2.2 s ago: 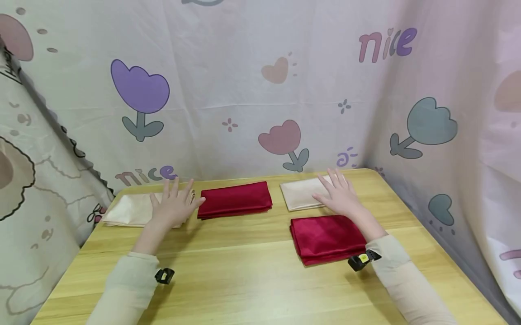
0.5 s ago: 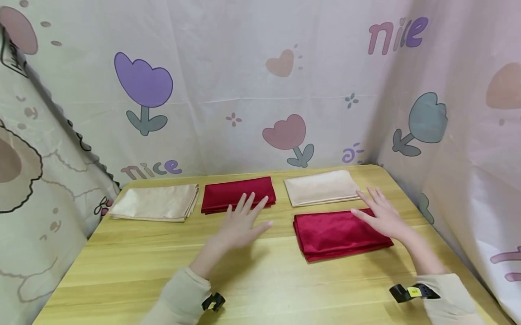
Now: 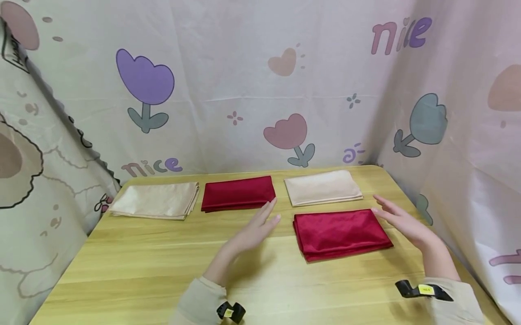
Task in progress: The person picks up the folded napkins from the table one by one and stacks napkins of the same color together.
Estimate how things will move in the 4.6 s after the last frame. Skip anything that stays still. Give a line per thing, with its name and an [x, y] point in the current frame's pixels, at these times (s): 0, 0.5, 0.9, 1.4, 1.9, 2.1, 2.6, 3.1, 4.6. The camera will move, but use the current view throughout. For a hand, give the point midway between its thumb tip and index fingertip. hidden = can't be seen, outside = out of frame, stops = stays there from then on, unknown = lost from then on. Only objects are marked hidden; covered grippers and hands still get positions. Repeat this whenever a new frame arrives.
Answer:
left hand: [275, 206] [277, 209] [280, 213] [285, 214] [286, 214] [287, 215] [298, 220] [312, 226] [301, 231]
right hand: [371, 204] [380, 206] [381, 207] [378, 208] [372, 209] [367, 209] [363, 208] [356, 215] [351, 221]

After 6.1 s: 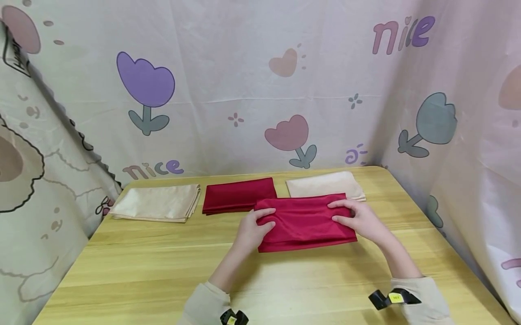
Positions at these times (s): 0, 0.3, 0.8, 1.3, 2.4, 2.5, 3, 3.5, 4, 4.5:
folded red satin napkin: [304, 222] [296, 221] [283, 220] [275, 218] [257, 204] [256, 202] [248, 195] [245, 191] stops
left hand: [270, 218] [262, 218] [251, 216] [244, 215] [227, 198] [225, 197] [220, 190] [217, 185] stops
right hand: [328, 214] [319, 215] [307, 215] [299, 213] [280, 202] [278, 201] [270, 195] [266, 190] [264, 187] [261, 187]

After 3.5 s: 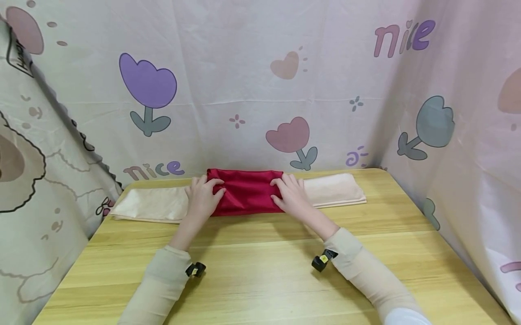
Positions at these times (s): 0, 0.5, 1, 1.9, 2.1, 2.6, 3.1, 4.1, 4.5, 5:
left hand: [217, 186] [216, 186] [215, 187] [211, 189] [212, 191] [213, 194] [212, 198] [205, 201] stops
right hand: [267, 191] [264, 189] [262, 189] [258, 188] stops

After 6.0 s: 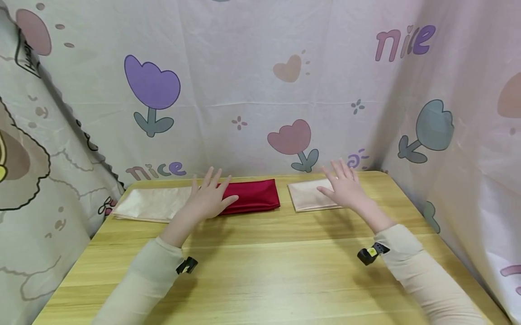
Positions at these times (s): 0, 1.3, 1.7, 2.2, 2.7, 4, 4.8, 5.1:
left hand: [228, 187] [274, 162] [277, 169] [283, 179] [286, 186] [293, 189] [304, 198] [306, 199]
right hand: [317, 177] [353, 164] [370, 165] [370, 176] unknown

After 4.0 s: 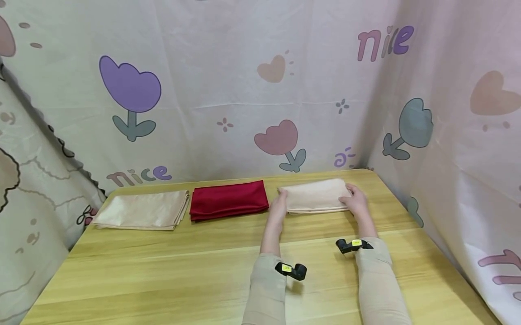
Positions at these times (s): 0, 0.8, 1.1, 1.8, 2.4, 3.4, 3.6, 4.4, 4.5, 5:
folded cream satin napkin: [315, 196] [314, 196] [314, 196] [315, 198] [312, 195] [312, 191] [311, 190] [305, 186] [304, 187] [298, 188]
left hand: [281, 190] [293, 198] [294, 199] [291, 202] [289, 200] [290, 196] [287, 194] [279, 189] [278, 188] [270, 190]
right hand: [341, 192] [338, 191] [336, 191] [333, 196] [331, 192] [331, 189] [330, 188] [325, 187] [324, 187] [318, 189]

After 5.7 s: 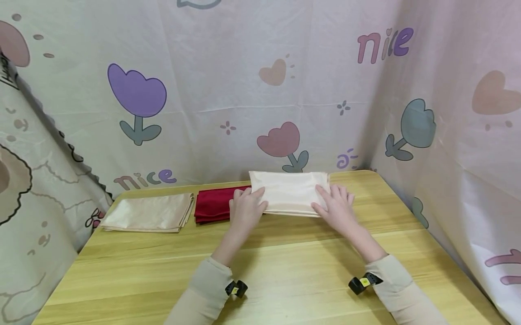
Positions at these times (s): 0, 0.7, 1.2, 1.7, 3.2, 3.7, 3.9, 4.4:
folded cream satin napkin: [289, 193] [274, 196] [261, 197] [249, 196] [205, 198] [189, 199] [181, 200] [170, 204]
left hand: [261, 195] [245, 199] [232, 200] [219, 199] [172, 200] [153, 199] [146, 199] [134, 202]
right hand: [311, 196] [294, 202] [282, 203] [271, 202] [230, 208] [214, 212] [208, 214] [196, 217]

